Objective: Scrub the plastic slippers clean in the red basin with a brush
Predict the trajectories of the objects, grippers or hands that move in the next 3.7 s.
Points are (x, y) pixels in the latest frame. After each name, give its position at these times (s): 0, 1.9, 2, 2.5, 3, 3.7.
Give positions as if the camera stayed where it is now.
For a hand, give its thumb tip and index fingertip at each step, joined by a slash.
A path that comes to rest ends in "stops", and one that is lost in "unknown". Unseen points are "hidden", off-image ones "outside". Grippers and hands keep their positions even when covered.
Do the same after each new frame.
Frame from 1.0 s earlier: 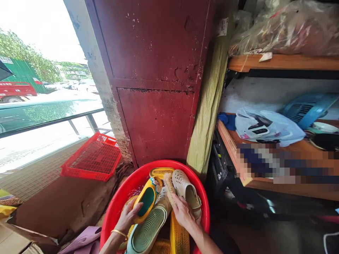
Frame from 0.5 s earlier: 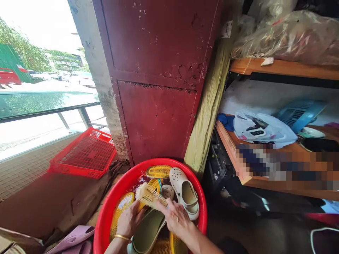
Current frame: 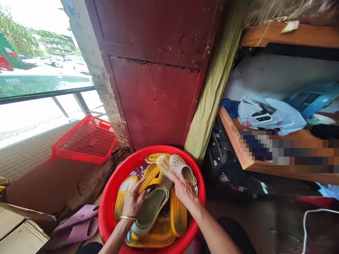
scrub brush with blue handle: (167, 168) (148, 193) (148, 191) (157, 187) (160, 170) (154, 178)
yellow slipper with teal insole: (150, 177) (135, 177) stops
yellow slipper with textured sole: hidden hidden hidden (140, 177) (144, 177) (159, 185)
left hand: (145, 191)/(146, 182) (147, 198)/(143, 201) (137, 190)/(135, 191) (139, 188)/(134, 186) (148, 191)/(139, 175) (154, 195)/(152, 184)
right hand: (178, 186)/(169, 176) (164, 211)/(153, 197) (165, 209)/(153, 196) (168, 199)/(159, 190) (168, 189)/(162, 177) (172, 196)/(162, 182)

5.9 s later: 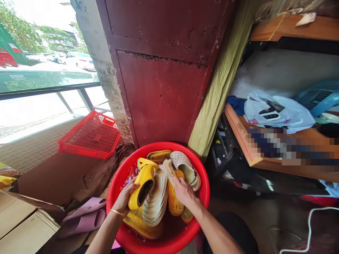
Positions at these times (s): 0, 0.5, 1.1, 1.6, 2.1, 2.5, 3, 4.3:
scrub brush with blue handle: (170, 172) (168, 167) (172, 172) (165, 166) (167, 163) (167, 165) (161, 171) (169, 177)
yellow slipper with green cartoon charm: (142, 187) (161, 190) (159, 187) (153, 187) (154, 188) (157, 188) (166, 182) hidden
left hand: (141, 184)/(144, 175) (159, 193)/(162, 179) (156, 195)/(154, 179) (154, 183)/(158, 185) (155, 187)/(155, 186) (153, 192)/(155, 180) (158, 195)/(157, 182) unknown
right hand: (178, 187)/(175, 176) (180, 183)/(172, 173) (178, 187)/(173, 178) (174, 189)/(165, 177) (175, 183)/(168, 173) (176, 185)/(167, 174) (174, 191)/(165, 179) (180, 195)/(173, 183)

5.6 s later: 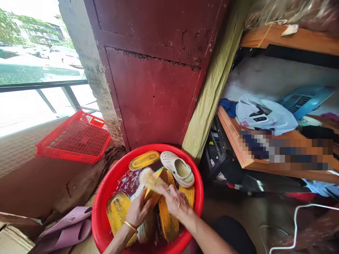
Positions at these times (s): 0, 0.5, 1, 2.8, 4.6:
scrub brush with blue handle: (153, 182) (173, 177) (165, 181) (150, 193) (169, 163)
yellow slipper with teal insole: (156, 187) (161, 194) (160, 201) (167, 199) (167, 199)
yellow sandal with blue insole: (144, 160) (144, 160) (144, 160) (158, 179) (155, 178)
left hand: (150, 201)/(151, 193) (160, 219)/(164, 204) (160, 197)/(163, 193) (157, 197)/(156, 188) (144, 189)/(145, 183)
right hand: (169, 199)/(160, 186) (182, 192)/(174, 182) (177, 198)/(169, 187) (169, 208)/(156, 196) (176, 184)/(170, 174)

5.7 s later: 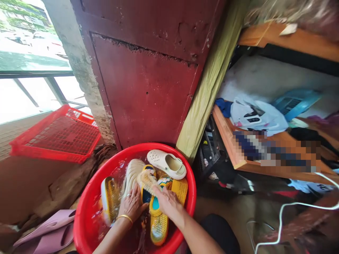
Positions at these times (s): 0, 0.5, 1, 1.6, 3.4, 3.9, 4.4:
scrub brush with blue handle: (149, 183) (159, 184) (162, 182) (164, 178) (142, 220) (142, 210) (153, 218)
yellow sandal with blue insole: (110, 200) (115, 192) (120, 184) (142, 198) (128, 195) (131, 197) (130, 190)
right hand: (161, 202)/(153, 189) (168, 203)/(162, 189) (169, 199)/(164, 186) (168, 191)/(164, 180) (146, 230)/(144, 232) (142, 211)/(138, 207) (165, 229)/(160, 230)

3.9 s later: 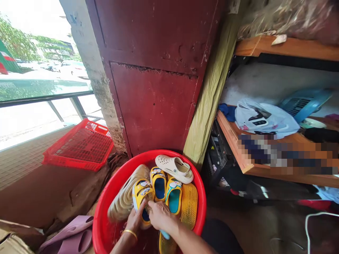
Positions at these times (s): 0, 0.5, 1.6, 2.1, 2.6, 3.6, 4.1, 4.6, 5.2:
scrub brush with blue handle: (154, 214) (164, 221) (170, 189) (165, 197) (154, 227) (173, 189) (164, 184) (143, 198) (165, 179)
yellow sandal with blue insole: (158, 183) (158, 183) (158, 182) (161, 189) (154, 193) hidden hidden (155, 192) (147, 189)
yellow sandal with blue insole: (143, 200) (142, 193) (129, 185) stops
left hand: (147, 197)/(147, 200) (141, 199)/(134, 195) (158, 192)/(153, 191) (158, 206)/(154, 195) (152, 200)/(151, 198) unknown
right hand: (153, 214)/(149, 210) (176, 233)/(171, 234) (187, 208)/(179, 202) (171, 210)/(166, 207) outside/(157, 247) (188, 214)/(179, 200) (176, 211)/(170, 197) (165, 216)/(159, 201) (175, 203)/(171, 190)

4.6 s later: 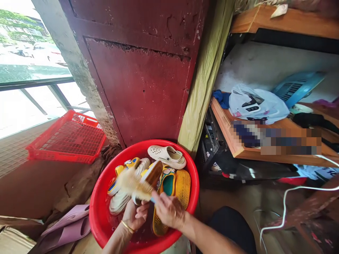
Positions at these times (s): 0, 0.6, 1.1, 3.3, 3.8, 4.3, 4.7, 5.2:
scrub brush with blue handle: (137, 187) (159, 168) (172, 164) (156, 183) (158, 171) (157, 199) (157, 186) (167, 176)
yellow slipper with teal insole: (168, 183) (168, 183) (168, 183) (141, 185) (147, 190) (138, 171) (150, 177) (137, 175)
yellow sandal with blue insole: (149, 181) (140, 178) (126, 172) (123, 180) stops
left hand: (145, 198)/(140, 200) (140, 194)/(133, 199) (121, 179)/(117, 175) (136, 183)/(137, 183) (139, 187)/(141, 189) (135, 178)/(137, 178) (150, 186)/(150, 184) (132, 180)/(131, 172)
right hand: (159, 201)/(153, 189) (169, 189)/(165, 177) (178, 182)/(175, 174) (164, 207)/(160, 196) (170, 186)/(165, 176) (176, 211)/(169, 212) (165, 197)/(159, 193) (180, 191)/(173, 188)

